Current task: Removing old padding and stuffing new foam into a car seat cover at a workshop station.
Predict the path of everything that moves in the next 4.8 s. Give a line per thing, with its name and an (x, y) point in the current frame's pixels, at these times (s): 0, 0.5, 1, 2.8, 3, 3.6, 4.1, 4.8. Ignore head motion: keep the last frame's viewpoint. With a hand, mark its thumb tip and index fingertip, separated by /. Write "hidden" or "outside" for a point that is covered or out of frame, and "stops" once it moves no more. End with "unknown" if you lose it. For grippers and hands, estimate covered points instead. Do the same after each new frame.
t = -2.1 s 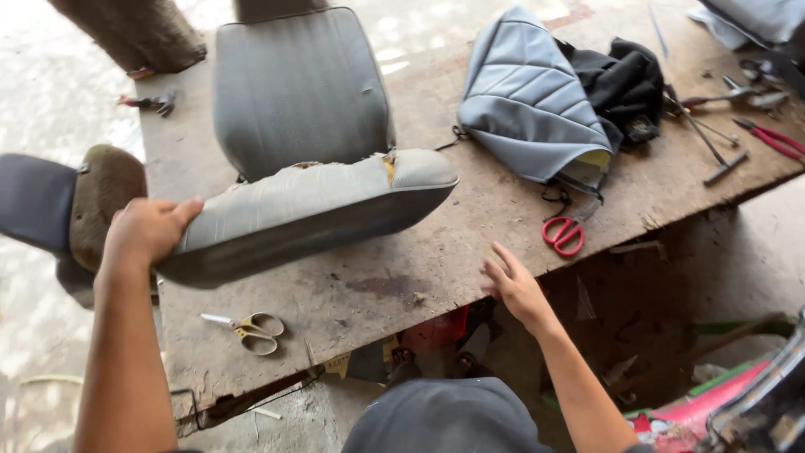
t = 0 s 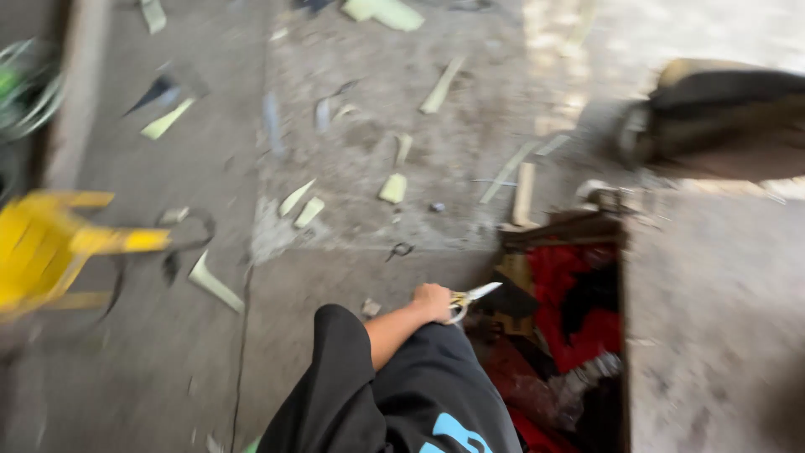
gold-handled scissors: (465, 301) (259, 336) (251, 243) (311, 13) (310, 6) (338, 47) (362, 65) (337, 61)
long wide yellow foam strip: (392, 13) (392, 13) (392, 13) (375, 28) (396, 30) (401, 58) (355, 121) (259, 137)
small folded wad of foam pieces: hidden hidden hidden hidden hidden (415, 67) (340, 120) (269, 141)
left hand: (443, 307)/(440, 303) (261, 345)/(257, 346) (247, 241)/(249, 249) outside outside (342, 28)/(338, 23) (361, 57)/(362, 52) (336, 55)/(335, 47)

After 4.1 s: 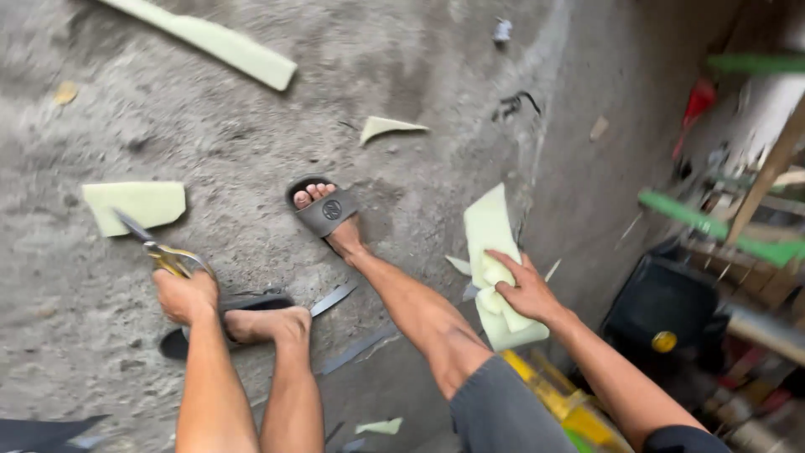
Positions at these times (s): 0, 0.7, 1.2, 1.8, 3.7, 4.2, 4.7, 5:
gold-handled scissors: (161, 252) (298, 323) (178, 258) (165, 152) (213, 31) (384, 62) (570, 96) (762, 195)
long wide yellow foam strip: (498, 258) (495, 364) (458, 289) hidden (446, 241) (434, 309) (529, 364) (578, 409)
bunch of thin foam scraps: hidden hidden hidden (205, 156) (230, 66) (378, 100) (545, 139) (715, 249)
small folded wad of foam pieces: (497, 283) (491, 349) (482, 306) (466, 276) (462, 230) (478, 291) (558, 348) outside
left hand: (194, 274)/(174, 278) (315, 347)/(285, 357) (205, 279)/(186, 285) (197, 166)/(178, 161) (231, 65)/(204, 50) unknown
right hand: (499, 286)/(490, 251) (486, 344)/(492, 335) (483, 291)/(486, 280) (472, 258)/(476, 263) (458, 220)/(469, 235) (483, 282)/(483, 291) (559, 341)/(559, 346) outside

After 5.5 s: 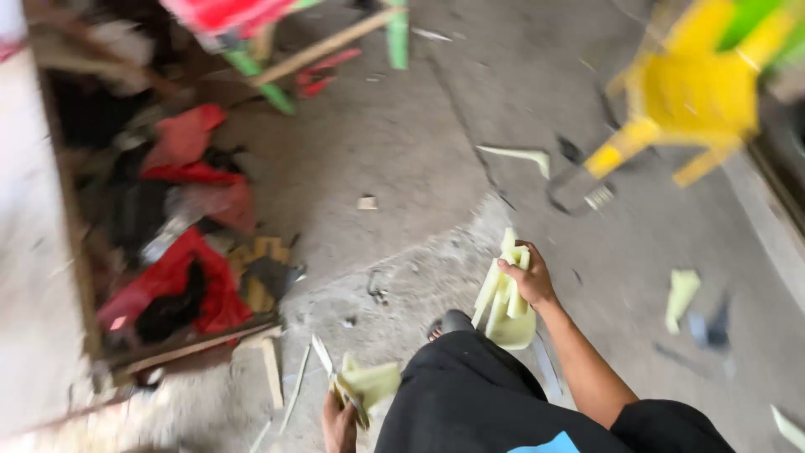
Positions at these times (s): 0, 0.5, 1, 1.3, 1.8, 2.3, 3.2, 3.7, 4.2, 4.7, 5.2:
gold-handled scissors: (336, 377) (226, 247) (102, 117) (19, 124) outside outside outside (40, 258) outside outside outside
long wide yellow foam strip: (513, 325) (389, 251) (340, 135) (251, 74) outside (8, 35) stops
bunch of thin foam scraps: (369, 381) (264, 235) (141, 107) (53, 100) outside outside outside (47, 259) (11, 328) (7, 336) (7, 336)
small folded wad of foam pieces: (509, 271) (287, 218) (200, 75) outside outside outside outside outside outside outside outside
left hand: (358, 392)/(355, 391) (250, 244)/(257, 221) (121, 116)/(125, 98) (36, 102)/(48, 108) outside outside outside (59, 260)/(54, 266) outside/(12, 347) outside outside
right hand: (499, 261)/(506, 250) (284, 232)/(276, 218) (190, 89)/(190, 78) outside outside outside outside outside outside outside outside

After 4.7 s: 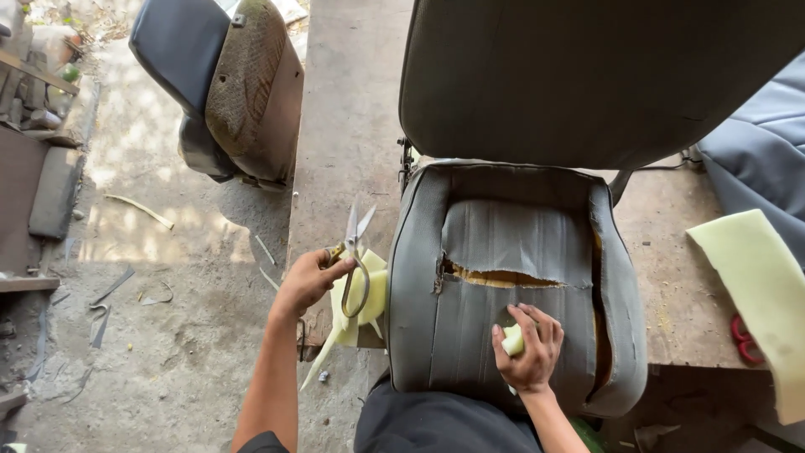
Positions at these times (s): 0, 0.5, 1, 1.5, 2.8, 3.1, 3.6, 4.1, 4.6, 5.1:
gold-handled scissors: (352, 254) (341, 209) (335, 226) stops
bunch of thin foam scraps: (357, 299) (357, 299) (360, 293) (349, 296) (567, 255) (611, 278) (615, 267) (611, 260) (612, 262) (599, 256)
small folded wad of foam pieces: (512, 341) (516, 344) (536, 353) (655, 389) (628, 334) (625, 330) (621, 327) (621, 331) (643, 337) (620, 334)
left hand: (354, 265)/(341, 278) (346, 225)/(326, 208) (379, 300)/(342, 271) (348, 292)/(337, 290) (560, 247)/(550, 242) (602, 263)/(592, 247) (607, 283)/(602, 254) (606, 307)/(610, 298) (604, 312)/(614, 293) (604, 314)/(617, 303)
right hand: (498, 331)/(510, 315) (500, 330)/(512, 314) (523, 329)/(531, 318) (661, 358)/(676, 346) (621, 302)/(626, 291) (623, 306)/(627, 291) (618, 296)/(628, 292) (619, 295)/(629, 296) (632, 299)/(639, 297) (607, 296)/(615, 301)

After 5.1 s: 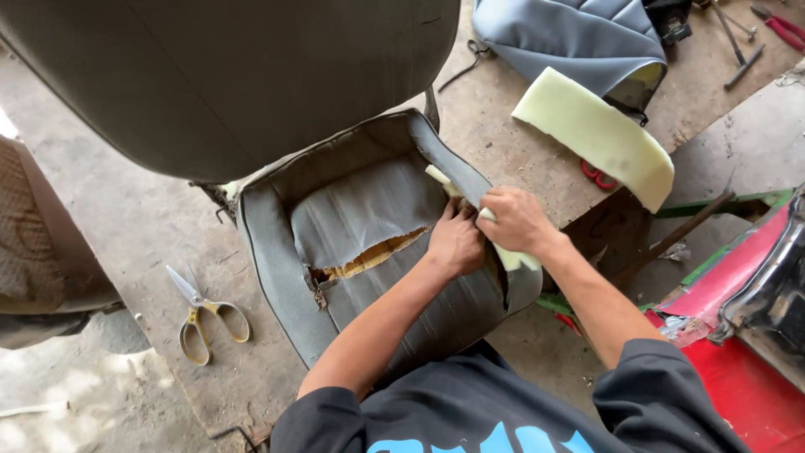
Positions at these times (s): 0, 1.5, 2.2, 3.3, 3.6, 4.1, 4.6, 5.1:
small folded wad of foam pieces: (506, 242) (495, 234) (495, 246) (427, 242) (455, 248) (497, 239) (503, 266) (500, 260)
left hand: (483, 236)/(488, 218) (470, 232)/(459, 194) (468, 217)/(451, 203) (428, 245)/(411, 228) (459, 255)/(429, 234) (516, 253)/(495, 250) (492, 252)/(485, 261) (510, 262)/(492, 256)
right hand: (479, 217)/(487, 216) (470, 213)/(476, 199) (470, 214)/(468, 197) (492, 268)/(517, 214) (513, 269)/(512, 216) (512, 256)/(510, 196) (516, 231)/(507, 193) (508, 255)/(510, 191)

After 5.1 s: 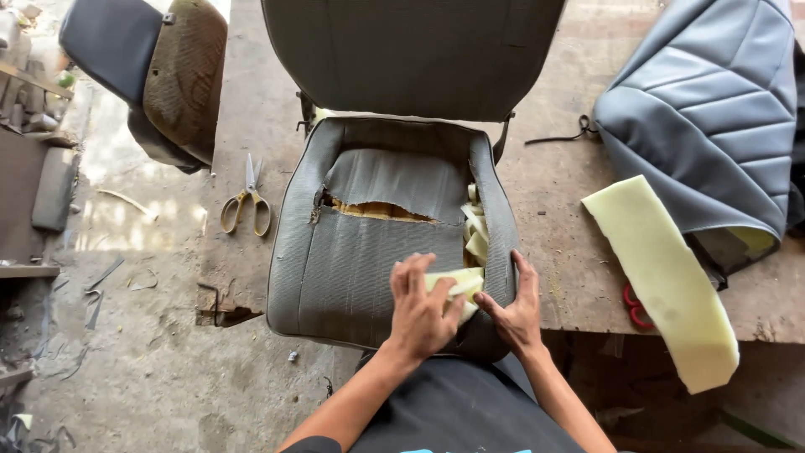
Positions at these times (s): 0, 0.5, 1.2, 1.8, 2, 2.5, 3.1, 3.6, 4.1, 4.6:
small folded wad of foam pieces: (455, 289) (452, 244) (458, 234) (458, 243) (457, 245) (459, 236) (430, 201) (430, 204) (475, 184) hidden
left hand: (462, 297)/(451, 282) (490, 291)/(472, 272) (480, 297)/(473, 286) (470, 313)/(470, 300) (458, 278)/(456, 253) (459, 258)/(452, 226) (423, 206)/(411, 188) (417, 202)/(408, 185) (475, 195)/(473, 178) (471, 199)/(472, 206)
right hand: (473, 297)/(515, 249) (485, 290)/(516, 255) (478, 298)/(509, 260) (485, 299)/(501, 269) (481, 299)/(495, 270) (472, 270)/(491, 235) (478, 267)/(493, 225) (480, 205)/(490, 184) (491, 198)/(496, 194) (481, 198)/(483, 198)

